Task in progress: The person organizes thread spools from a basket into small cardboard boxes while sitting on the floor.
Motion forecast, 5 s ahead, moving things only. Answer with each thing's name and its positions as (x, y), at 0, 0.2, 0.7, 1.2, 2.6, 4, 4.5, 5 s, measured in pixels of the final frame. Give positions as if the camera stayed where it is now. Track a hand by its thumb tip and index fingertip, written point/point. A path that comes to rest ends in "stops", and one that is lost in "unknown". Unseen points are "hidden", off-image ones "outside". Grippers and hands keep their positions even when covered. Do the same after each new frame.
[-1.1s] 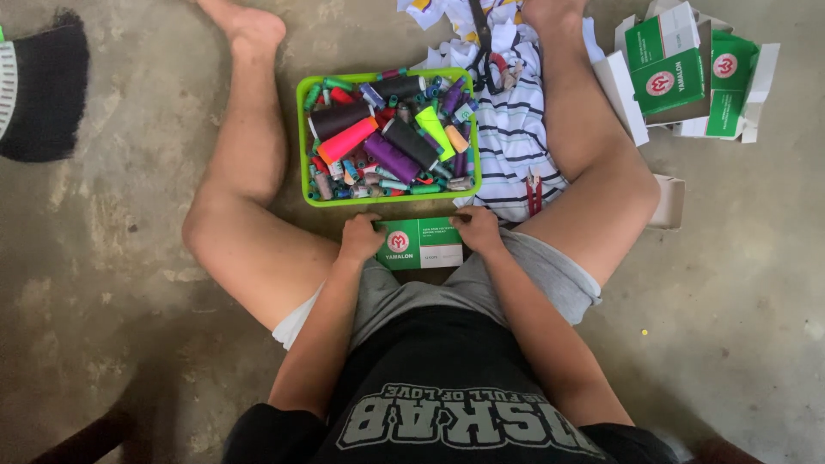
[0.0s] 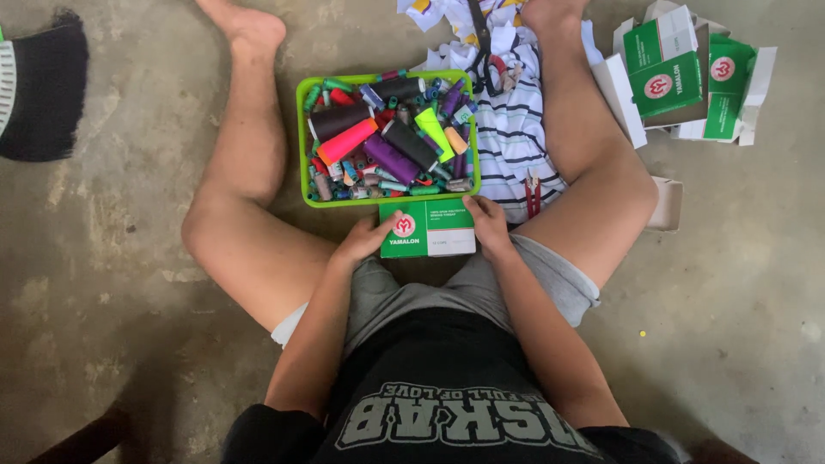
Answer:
green and white thread box: (427, 228) (427, 228) (439, 236) (438, 240) (430, 240) (738, 238) (719, 238) (711, 246)
empty cardboard box tray: (664, 204) (664, 204) (664, 204) (664, 204) (664, 204) (629, 196) (605, 237) (597, 231)
left hand: (404, 215)/(400, 227) (404, 219)/(398, 229) (404, 230)/(405, 236) (376, 209)/(388, 218) (358, 221)/(378, 213) (594, 225)/(604, 208) (592, 208)/(586, 210) (585, 203)/(588, 187)
right hand: (462, 196)/(458, 202) (463, 196)/(460, 201) (490, 209)/(485, 208) (477, 236)/(467, 240) (485, 254)/(484, 217) (753, 280)/(751, 283) (732, 276)/(728, 279) (727, 281)/(726, 285)

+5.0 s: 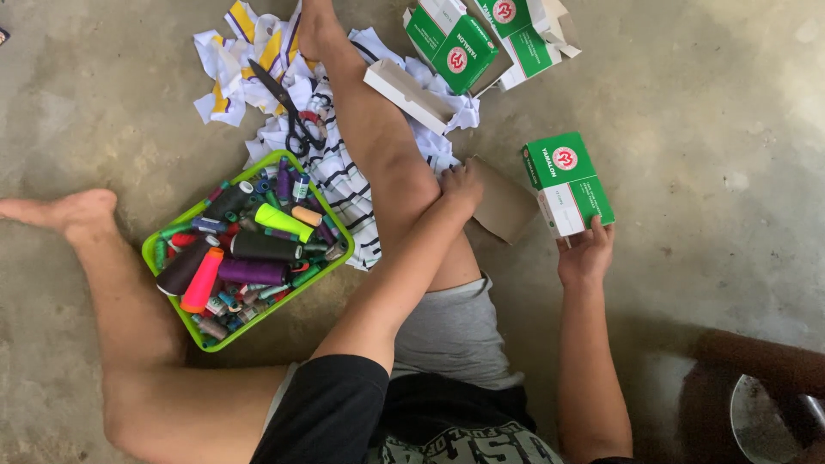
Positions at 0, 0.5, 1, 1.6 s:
green and white thread box: (570, 184) (573, 188) (574, 193) (512, 198)
empty cardboard box tray: (500, 200) (505, 202) (499, 174) (417, 301)
left hand: (473, 184)/(468, 167) (467, 181)/(470, 176) (444, 153)/(451, 126) (379, 247)/(383, 238)
right hand: (597, 212)/(604, 212) (599, 217)/(605, 215) (595, 219)/(598, 220) (537, 220)/(547, 214)

